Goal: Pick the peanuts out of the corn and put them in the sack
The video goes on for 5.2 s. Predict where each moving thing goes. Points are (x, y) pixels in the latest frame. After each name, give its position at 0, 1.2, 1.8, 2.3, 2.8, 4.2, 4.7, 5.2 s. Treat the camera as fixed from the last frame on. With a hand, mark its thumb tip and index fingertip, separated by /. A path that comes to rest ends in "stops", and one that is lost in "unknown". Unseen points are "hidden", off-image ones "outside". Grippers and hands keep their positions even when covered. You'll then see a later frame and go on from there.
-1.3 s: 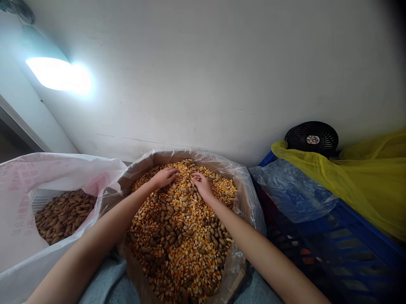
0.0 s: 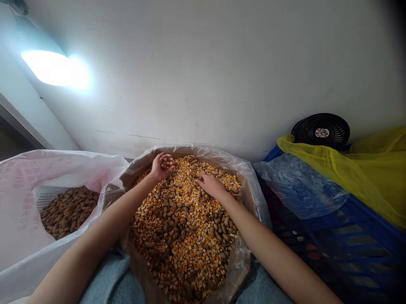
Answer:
handful of peanuts: (166, 162) (171, 167) hidden hidden (166, 172) (174, 172) stops
left hand: (165, 154)/(169, 156) (173, 166)/(175, 165) (177, 173)/(169, 178) (176, 174)/(172, 178) (170, 161)/(169, 167) (179, 165)/(180, 170) unknown
right hand: (196, 181)/(201, 182) (197, 169)/(198, 174) (189, 182)/(193, 181) (194, 175)/(195, 178) (206, 165)/(200, 169) (196, 179)/(191, 172) (191, 178)/(191, 174) (197, 180)/(197, 174)

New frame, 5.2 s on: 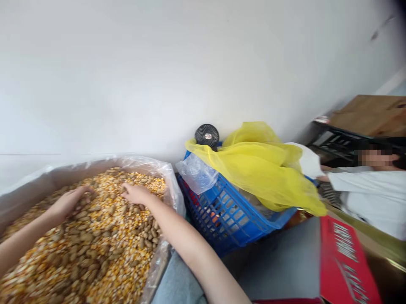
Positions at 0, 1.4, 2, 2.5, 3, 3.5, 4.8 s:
left hand: (91, 189)/(95, 194) (89, 187)/(93, 195) (89, 187)/(93, 196) (92, 191)/(95, 196) (93, 191)/(96, 196) (96, 204)/(97, 203) (78, 197)/(74, 205)
right hand: (120, 196)/(122, 189) (135, 172)/(132, 178) (134, 175)/(130, 178) (130, 179)/(128, 178) (131, 180)/(130, 174) (121, 192)/(121, 191) (119, 205)/(120, 206)

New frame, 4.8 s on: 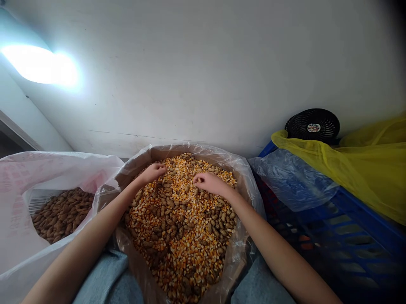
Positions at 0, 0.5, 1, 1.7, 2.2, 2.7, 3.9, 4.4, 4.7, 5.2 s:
handful of peanuts: hidden hidden hidden hidden (81, 174) (104, 186) hidden hidden hidden hidden
left hand: (167, 170)/(165, 175) (169, 188)/(169, 185) (175, 185)/(173, 182) (171, 183)/(169, 184) (83, 163)/(83, 170) (107, 174)/(113, 174) outside (77, 195)/(89, 183) (163, 178)/(168, 174) (177, 174)/(180, 167)
right hand: (195, 185)/(195, 186) (196, 188)/(197, 188) (201, 187)/(200, 183) (196, 184)/(197, 182) (195, 185)/(195, 182) (196, 188)/(195, 184) (21, 162)/(29, 174) (167, 182)/(166, 181) (166, 241)/(146, 224) (163, 232)/(157, 221)

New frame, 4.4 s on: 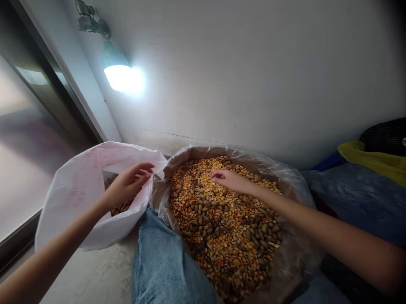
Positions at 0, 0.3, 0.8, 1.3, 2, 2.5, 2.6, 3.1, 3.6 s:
handful of peanuts: hidden hidden hidden (230, 191) (233, 184) (235, 182) (234, 183) (233, 185) (235, 187)
left hand: (150, 177)/(155, 169) (212, 175)/(215, 172) (221, 173)/(224, 168) (210, 168)/(212, 164) (215, 172)/(216, 171) (220, 175)/(227, 183) (220, 176)/(226, 182) (219, 177)/(222, 178) (217, 176)/(218, 177)
right hand: (211, 180)/(208, 179) (205, 235)/(188, 214) (202, 226)/(195, 214) (228, 177)/(223, 179) (244, 174)/(231, 168) (247, 172)/(229, 164) stops

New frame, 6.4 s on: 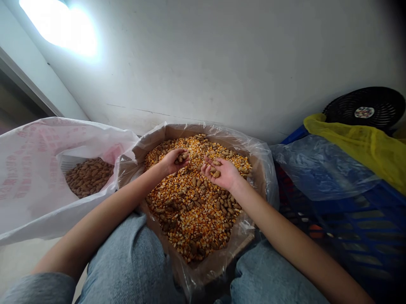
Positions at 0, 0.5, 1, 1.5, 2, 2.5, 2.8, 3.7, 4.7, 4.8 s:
small bunch of peanuts: hidden (183, 158) (182, 158) (182, 158) (184, 158) (184, 157) (186, 156) (184, 159) (198, 178) (198, 176)
right hand: (215, 160)/(206, 157) (215, 152)/(202, 150) (204, 165)/(203, 154) (203, 156)/(201, 157) (208, 158)/(205, 160) (208, 159)/(205, 161) (209, 159)/(204, 161) (209, 160)/(203, 161) (225, 151)/(218, 153) (222, 150)/(215, 154)

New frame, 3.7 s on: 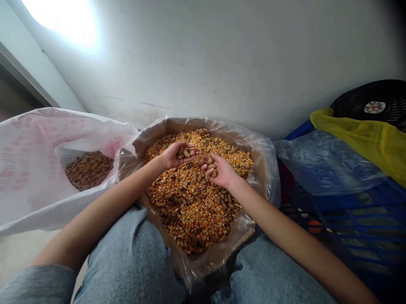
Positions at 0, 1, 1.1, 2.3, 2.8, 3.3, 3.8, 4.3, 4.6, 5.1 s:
handful of peanuts: (210, 167) (217, 158) (216, 159) hidden (138, 134) hidden hidden hidden hidden hidden
small bunch of peanuts: (185, 153) (199, 173) (199, 171) hidden hidden hidden hidden hidden hidden hidden
left hand: (187, 144)/(194, 145) (200, 162)/(208, 165) (199, 161)/(207, 163) unknown
right hand: (210, 155)/(205, 156) (227, 145)/(220, 148) (224, 145)/(217, 149) (214, 143)/(193, 147) (209, 146)/(194, 155) (211, 144)/(196, 152) (219, 153)/(219, 154) (241, 142)/(237, 143) (224, 136)/(219, 137) (203, 130)/(199, 133)

